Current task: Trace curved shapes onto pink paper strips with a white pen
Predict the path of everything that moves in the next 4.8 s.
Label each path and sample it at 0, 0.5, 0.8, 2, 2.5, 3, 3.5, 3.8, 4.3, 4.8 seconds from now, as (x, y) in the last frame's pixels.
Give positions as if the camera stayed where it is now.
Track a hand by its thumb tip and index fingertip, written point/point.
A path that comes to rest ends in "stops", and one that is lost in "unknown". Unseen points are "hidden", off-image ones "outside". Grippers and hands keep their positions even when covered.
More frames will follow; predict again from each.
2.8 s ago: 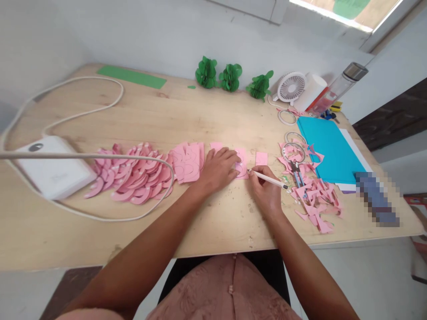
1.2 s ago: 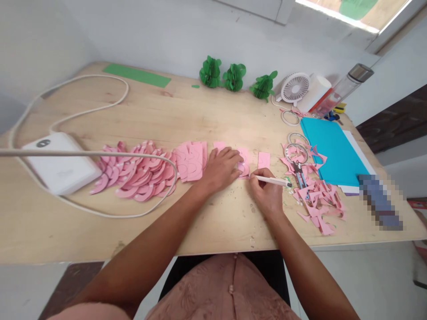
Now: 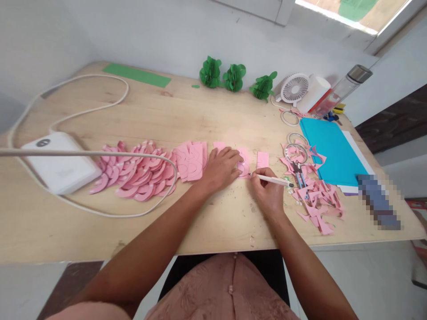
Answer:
white pen: (273, 180) (272, 180) (272, 180) (272, 180) (272, 180) (268, 187) (260, 189) (258, 190) stops
right hand: (254, 175)/(253, 177) (255, 175)/(253, 177) (255, 175)/(253, 176) (253, 176)/(252, 179) (252, 177)/(251, 179) (254, 175)/(249, 169) (251, 177)/(246, 170) stops

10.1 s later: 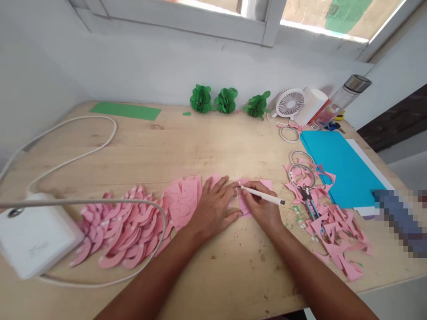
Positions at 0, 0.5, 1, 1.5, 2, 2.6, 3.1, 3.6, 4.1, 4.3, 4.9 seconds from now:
right hand: (244, 191)/(241, 190) (244, 191)/(241, 191) (246, 191)/(243, 192) (248, 193)/(245, 193) (249, 194)/(247, 195) (249, 195)/(248, 196) stops

